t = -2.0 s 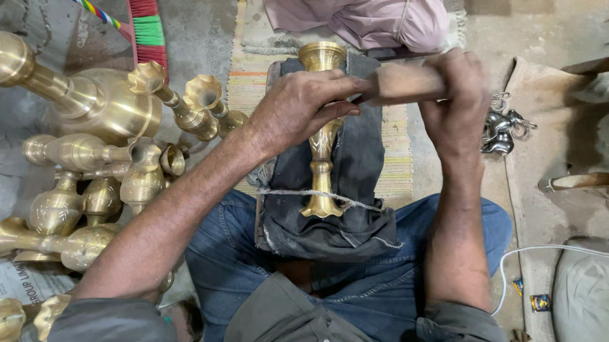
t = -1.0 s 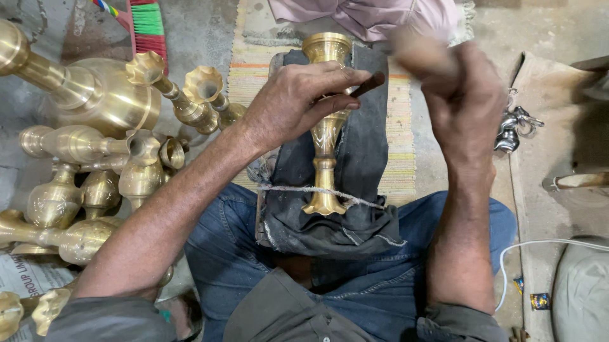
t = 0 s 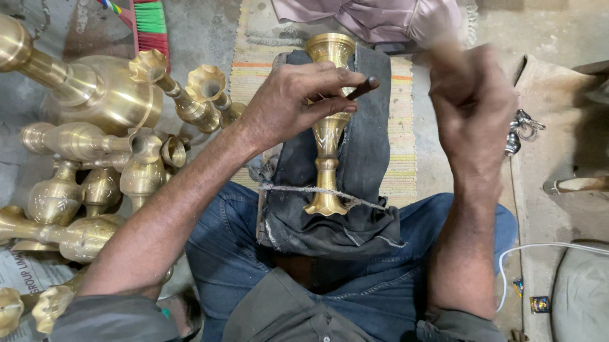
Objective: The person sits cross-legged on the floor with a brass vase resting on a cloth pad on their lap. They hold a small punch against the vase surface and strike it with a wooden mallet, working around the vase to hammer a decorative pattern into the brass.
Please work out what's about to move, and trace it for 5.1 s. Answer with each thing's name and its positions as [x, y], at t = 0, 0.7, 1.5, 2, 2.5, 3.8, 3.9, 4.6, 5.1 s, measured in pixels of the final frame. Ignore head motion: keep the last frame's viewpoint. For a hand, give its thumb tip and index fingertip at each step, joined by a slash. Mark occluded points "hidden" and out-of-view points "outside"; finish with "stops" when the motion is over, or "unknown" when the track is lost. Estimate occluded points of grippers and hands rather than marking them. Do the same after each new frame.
wooden mallet: [453, 65] [421, 76] [422, 56] [419, 53] [411, 47] [415, 60] [398, 45] [404, 58] [398, 53]
small metal punch: [360, 91] [347, 94] [340, 85] [333, 87] [325, 85] [313, 94] [310, 87] [308, 94] [302, 93]
left hand: [352, 110]/[361, 80] [343, 109]/[346, 91] [334, 107]/[344, 76] [332, 107]/[339, 79] [327, 102]/[329, 73] [318, 102]/[315, 82] [317, 106]/[318, 80] [314, 101]/[310, 92] [312, 104]/[310, 86]
right hand: [433, 76]/[459, 58] [440, 78]/[454, 68] [442, 66]/[459, 46] [438, 65]/[453, 46] [431, 66]/[442, 49] [430, 63]/[429, 37] [433, 67]/[432, 46] [417, 60]/[414, 39] [410, 56]/[410, 39]

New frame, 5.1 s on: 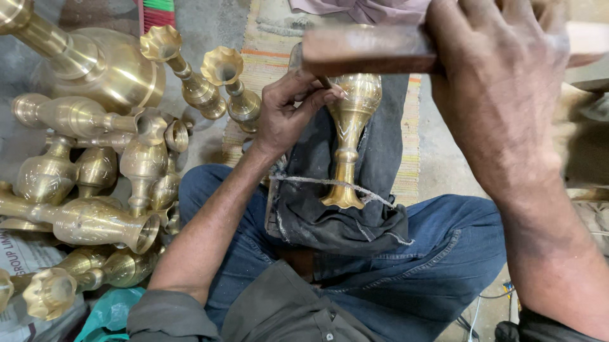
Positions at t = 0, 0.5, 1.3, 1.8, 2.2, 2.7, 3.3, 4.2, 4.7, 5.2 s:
wooden mallet: [438, 49] [406, 40] [394, 64] [453, 49] [483, 68] [476, 72] [460, 82] [468, 68] [500, 51] [456, 77]
small metal punch: [326, 84] [323, 84] [308, 73] [396, 82] [396, 87] [394, 84] [381, 86] [382, 82] [379, 82] [369, 87]
left hand: [335, 95]/[336, 77] [327, 100]/[330, 80] [319, 87]/[317, 62] [386, 103]/[398, 69] [383, 108]/[400, 78] [381, 104]/[395, 72] [381, 103]/[386, 72] [375, 104]/[390, 72] [372, 102]/[382, 74] [369, 102]/[366, 79]
right hand: [448, 53]/[453, 36] [437, 56]/[441, 39] [365, 91]/[376, 44] [426, 73]/[458, 39] [454, 78]/[475, 71] [473, 85]/[496, 72] [473, 84]/[491, 77] [475, 82]/[502, 72] [478, 78]/[494, 62] [468, 78]/[491, 72]

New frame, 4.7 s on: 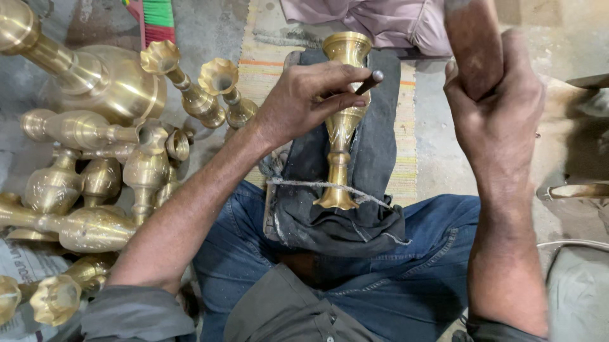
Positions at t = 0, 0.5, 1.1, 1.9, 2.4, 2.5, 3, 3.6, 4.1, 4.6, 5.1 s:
wooden mallet: [478, 52] [439, 78] [440, 64] [442, 46] [433, 68] [424, 53] [436, 63] [420, 51] [425, 60] [398, 46] [392, 39]
small metal punch: [366, 85] [357, 91] [355, 85] [346, 85] [339, 90] [338, 85] [332, 88] [328, 82] [324, 92] [318, 87] [315, 89]
left hand: [360, 105]/[368, 78] [358, 105]/[354, 84] [350, 103]/[362, 73] [343, 103]/[353, 77] [341, 101]/[343, 83] [340, 102]/[343, 77] [336, 101]/[338, 74] [333, 101]/[334, 77] [331, 103]/[330, 87] [327, 103]/[325, 83] [322, 100]/[323, 81]
right hand: [459, 78]/[473, 63] [451, 79]/[471, 72] [469, 85]/[480, 73] [460, 75]/[470, 55] [460, 74]/[464, 63] [451, 78]/[459, 65] [459, 70]/[462, 57] [441, 63]/[444, 42] [440, 57]/[441, 47] [441, 67]/[437, 46] [435, 43]/[432, 37]

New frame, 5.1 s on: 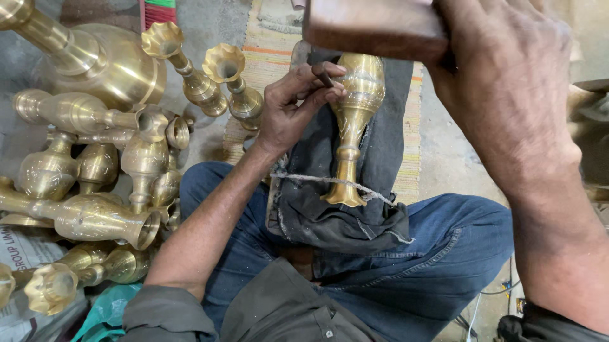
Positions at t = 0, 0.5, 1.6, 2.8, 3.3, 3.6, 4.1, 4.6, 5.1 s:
wooden mallet: [414, 30] [433, 50] [409, 69] [506, 63] [463, 84] [493, 67] [465, 67] [473, 66] [498, 43]
small metal punch: [326, 80] [320, 91] [386, 75] [398, 82] [394, 86] [397, 82] [393, 81] [387, 79] [384, 75]
left hand: [333, 92]/[335, 72] [332, 94]/[333, 79] [380, 98]/[385, 63] [387, 103]/[400, 71] [389, 103]/[396, 71] [385, 102]/[395, 71] [385, 100]/[395, 68] [378, 99]/[390, 66] [376, 99]/[386, 67]
right hand: [459, 36]/[457, 30] [451, 50]/[447, 33] [384, 90]/[407, 53] [469, 85]/[498, 75] [473, 93]/[494, 83] [474, 85]/[501, 78] [465, 81]/[492, 70] [483, 78]/[507, 63] [485, 72]/[503, 65]

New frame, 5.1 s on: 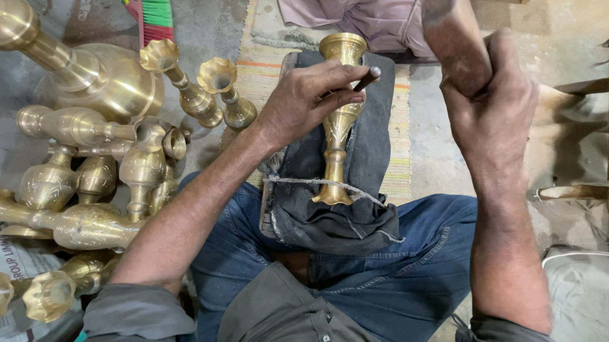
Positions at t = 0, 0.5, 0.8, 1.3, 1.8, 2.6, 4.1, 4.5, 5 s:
wooden mallet: [464, 49] [435, 73] [446, 51] [438, 70] [435, 39] [420, 38] [411, 42] [398, 34] [443, 95]
small metal punch: [364, 82] [356, 88] [358, 81] [349, 87] [345, 81] [334, 81] [320, 78] [320, 82] [389, 98]
left hand: [359, 104]/[366, 74] [356, 103]/[358, 80] [351, 102]/[360, 73] [347, 100]/[353, 75] [345, 101]/[351, 73] [340, 102]/[343, 75] [330, 96]/[328, 72] [328, 99]/[325, 77] [382, 118]/[389, 94]
right hand: [455, 76]/[470, 69] [453, 80]/[466, 71] [454, 79]/[468, 71] [448, 73]/[464, 64] [458, 61]/[468, 55] [446, 51]/[454, 41] [429, 48]/[430, 26] [423, 54]/[432, 33] [433, 111]/[452, 95]

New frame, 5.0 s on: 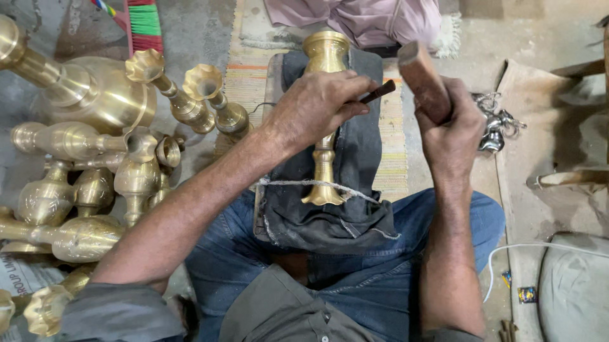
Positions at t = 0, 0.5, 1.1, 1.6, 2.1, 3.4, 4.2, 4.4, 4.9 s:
wooden mallet: [428, 87] [426, 101] [475, 81] [423, 100] [436, 90] [455, 69] [454, 56] [451, 51] [441, 68]
small metal punch: [373, 94] [374, 95] [371, 93] [367, 97] [370, 93] [363, 92] [356, 91] [354, 91] [351, 90]
left hand: [368, 114]/[373, 90] [364, 116]/[369, 92] [366, 112]/[369, 90] [363, 114]/[366, 92] [364, 112]/[369, 84] [357, 114]/[361, 84] [352, 112]/[358, 80] [351, 112]/[354, 83] [348, 112]/[350, 81]
right hand: [420, 104]/[438, 86] [429, 110]/[449, 106] [431, 109]/[456, 93] [429, 117]/[446, 108] [434, 107]/[453, 103] [434, 102]/[453, 95] [433, 94]/[448, 89] [430, 90]/[446, 83] [420, 80]/[434, 84]

